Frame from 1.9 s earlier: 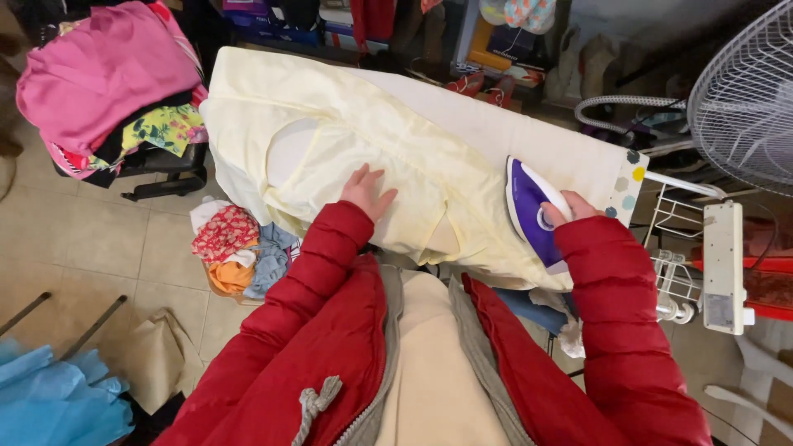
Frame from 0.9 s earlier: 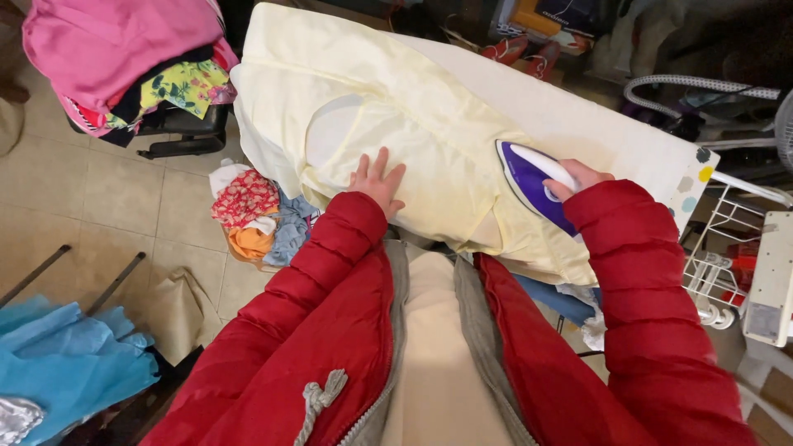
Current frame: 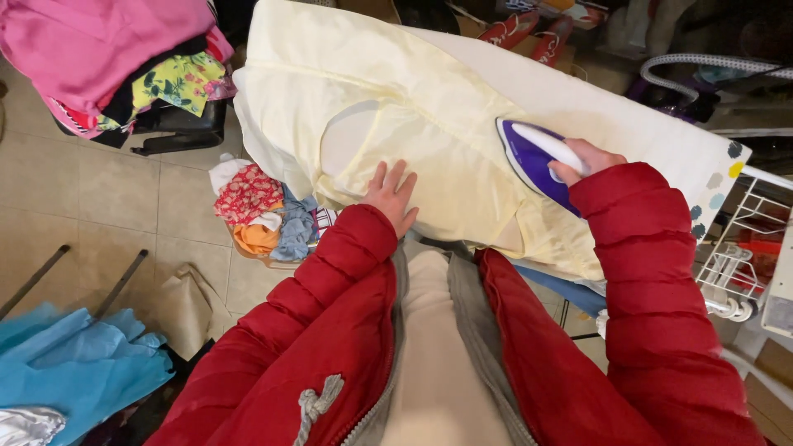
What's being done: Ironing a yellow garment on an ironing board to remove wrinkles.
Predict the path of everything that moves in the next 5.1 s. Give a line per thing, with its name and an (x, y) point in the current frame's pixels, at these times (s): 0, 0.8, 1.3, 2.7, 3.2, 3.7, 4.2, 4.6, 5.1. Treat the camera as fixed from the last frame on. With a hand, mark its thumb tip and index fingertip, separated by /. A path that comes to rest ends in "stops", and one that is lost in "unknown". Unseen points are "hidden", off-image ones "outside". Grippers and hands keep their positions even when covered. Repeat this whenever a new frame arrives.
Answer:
purple and white iron: (539, 161) (534, 151) (522, 149) (521, 141) (502, 135) (498, 127) (496, 113) (499, 134) (535, 149)
left hand: (415, 210)/(413, 176) (410, 207)/(413, 177) (411, 208)/(412, 177) (411, 206)/(411, 177) (411, 206)/(412, 177) (410, 207)/(412, 177) (409, 208)/(411, 178) (410, 209)/(411, 178) (411, 191)/(406, 175)
right hand: (554, 167)/(564, 144) (548, 157)/(560, 131) (538, 152)/(544, 128) (534, 140)/(541, 112) (519, 135)/(524, 105) (512, 124)/(521, 96) (508, 109)/(517, 81) (515, 135)/(520, 110) (549, 150)/(557, 124)

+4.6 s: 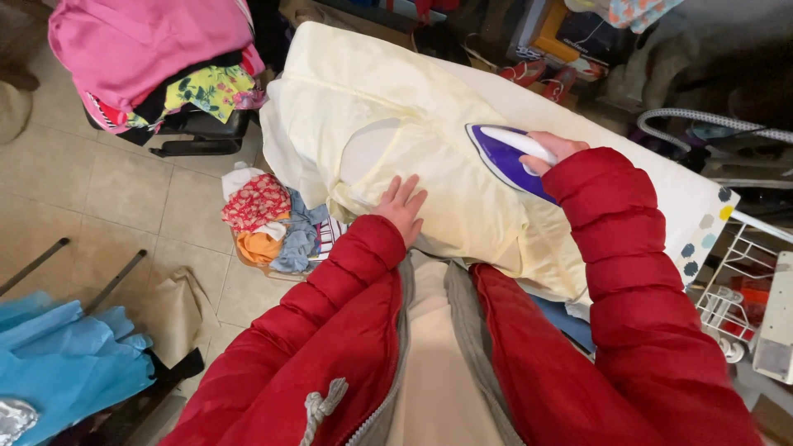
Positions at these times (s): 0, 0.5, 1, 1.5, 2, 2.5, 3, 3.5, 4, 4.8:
purple and white iron: (511, 157) (543, 174) (563, 190) (588, 210) (587, 240) (606, 254) (613, 263) (620, 263) (626, 272) (682, 334)
pale yellow garment: (415, 151) (415, 151) (444, 157) (442, 150) (446, 156) (450, 156) (453, 163) (453, 166) stops
left hand: (420, 222)/(424, 193) (422, 206)/(419, 191) (431, 171)/(420, 174) (435, 169)/(421, 176) (439, 170)/(421, 178) (440, 174)/(422, 177) (435, 182)/(420, 177) (440, 213)/(430, 179) (434, 217)/(434, 192) (575, 220)/(577, 211)
right hand: (526, 158)/(532, 137) (556, 176)/(564, 153) (575, 195)/(586, 175) (599, 212)/(613, 198) (598, 245)/(612, 232) (616, 259)/(631, 246) (625, 263)/(640, 250) (631, 262)/(643, 250) (641, 272)/(652, 260) (703, 343)/(706, 327)

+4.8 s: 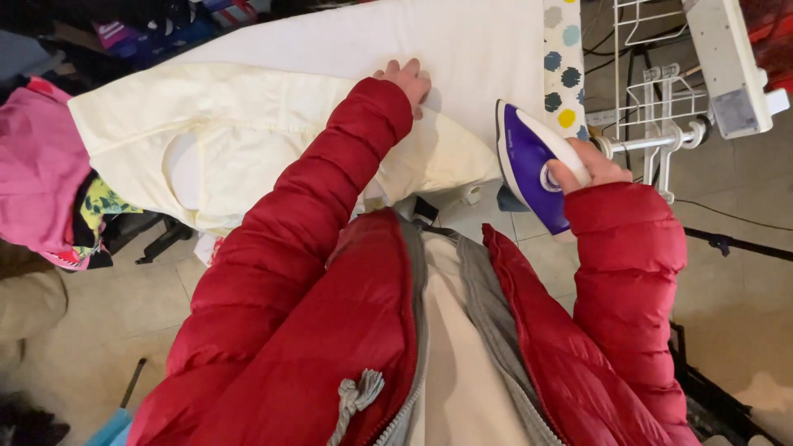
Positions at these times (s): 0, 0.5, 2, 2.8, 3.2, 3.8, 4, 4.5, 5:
purple and white iron: (537, 164) (479, 162) (409, 138) (371, 116) (352, 113) (351, 117) (352, 103) (335, 104) (307, 98)
pale yellow garment: (279, 139) (275, 136) (277, 140) (274, 138) (270, 142) (286, 144) (288, 145) (268, 150) (262, 148)
left hand: (415, 111)/(414, 102) (417, 91)/(415, 88) (263, 78)/(248, 71) (253, 56)/(254, 56) (261, 60)/(257, 66) (293, 59)/(285, 69) (295, 60)/(286, 69) (257, 61)/(249, 73) (246, 67)/(236, 72)
right hand: (552, 161)/(562, 141) (495, 170)/(494, 139) (419, 135)/(414, 110) (373, 114)/(371, 89) (355, 109)/(352, 84) (354, 112)/(354, 91) (353, 100)/(354, 74) (339, 100)/(333, 78) (310, 96)/(300, 74)

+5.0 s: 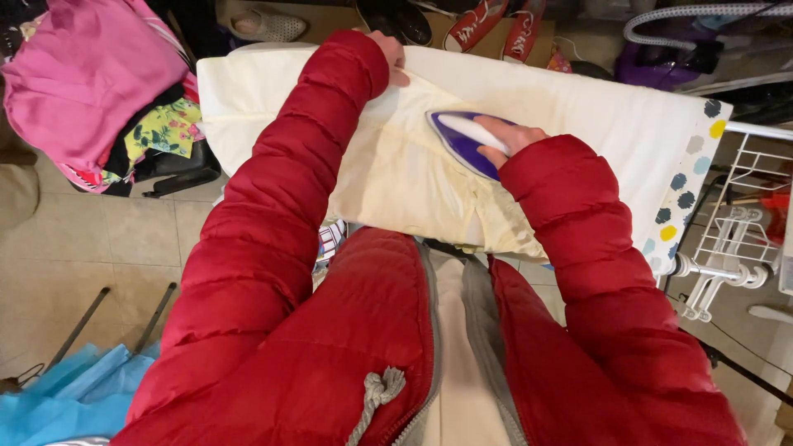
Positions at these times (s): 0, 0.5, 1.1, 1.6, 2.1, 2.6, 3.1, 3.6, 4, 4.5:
purple and white iron: (468, 141) (468, 130) (606, 203) (645, 274) (731, 321) outside (780, 219) (772, 217) stops
pale yellow garment: (375, 155) (374, 155) (394, 148) (391, 143) (410, 147) (426, 167) (392, 163) (389, 159) (396, 164) (387, 163)
left hand: (406, 81)/(389, 80) (395, 62)/(383, 72) (427, 72)/(403, 52) (517, 146)/(517, 140) (516, 158)/(521, 157) (535, 163)/(534, 160) (380, 173)/(385, 165) (362, 176)/(373, 175) (353, 171)/(370, 174) (301, 89)/(302, 62)
right hand: (485, 148)/(477, 120) (484, 137)/(478, 108) (629, 203)/(647, 183) (668, 284)/(686, 269) (760, 335)/(776, 319) outside outside (581, 266)/(578, 259) (557, 263)/(573, 246) (553, 260)/(558, 261)

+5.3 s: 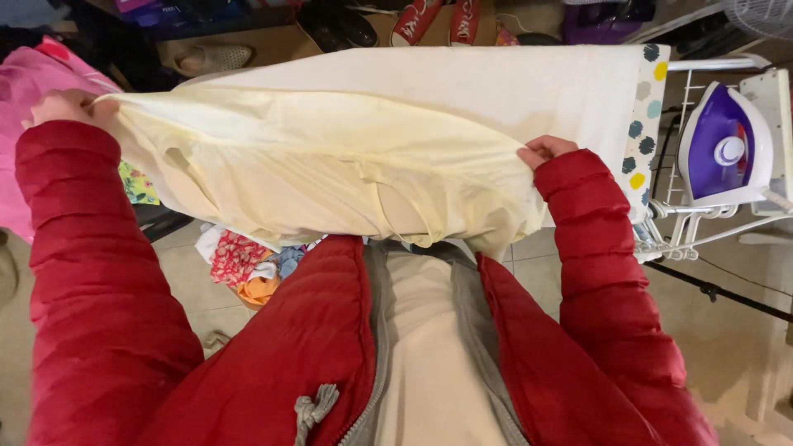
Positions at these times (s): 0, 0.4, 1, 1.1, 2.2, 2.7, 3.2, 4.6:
pale yellow garment: (335, 164) (315, 171) (311, 176) (308, 178) (392, 196) (448, 210) (467, 283) (533, 416)
left hand: (109, 105)/(101, 113) (78, 115)/(74, 122) (80, 133)/(69, 135) (78, 139)/(68, 141) (21, 182)/(26, 175) outside (10, 383)/outside outside/(360, 443)
right hand: (521, 153)/(525, 156) (520, 208)/(522, 199) (524, 191)/(530, 189) (521, 193)/(527, 192) unknown

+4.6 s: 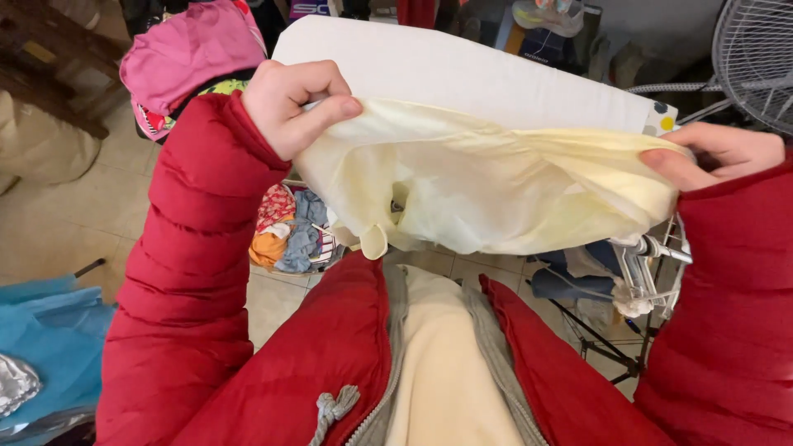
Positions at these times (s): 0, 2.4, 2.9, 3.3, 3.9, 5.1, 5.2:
pale yellow garment: (471, 176) (249, 83) (245, 27) (319, 77) (398, 98) (424, 114) (421, 118)
left hand: (356, 101)/(342, 111) (146, 75)/(152, 91) (203, 39)/(204, 59) (275, 38)/(271, 61) (297, 31)/(289, 53) (344, 81)/(326, 82) (340, 83)/(327, 89)
right hand: (644, 151)/(640, 154) outside (345, 113)/(334, 113) (332, 111)/(312, 85) (510, 82)/(521, 101) (524, 92)/(534, 104) (520, 108)/(540, 126)

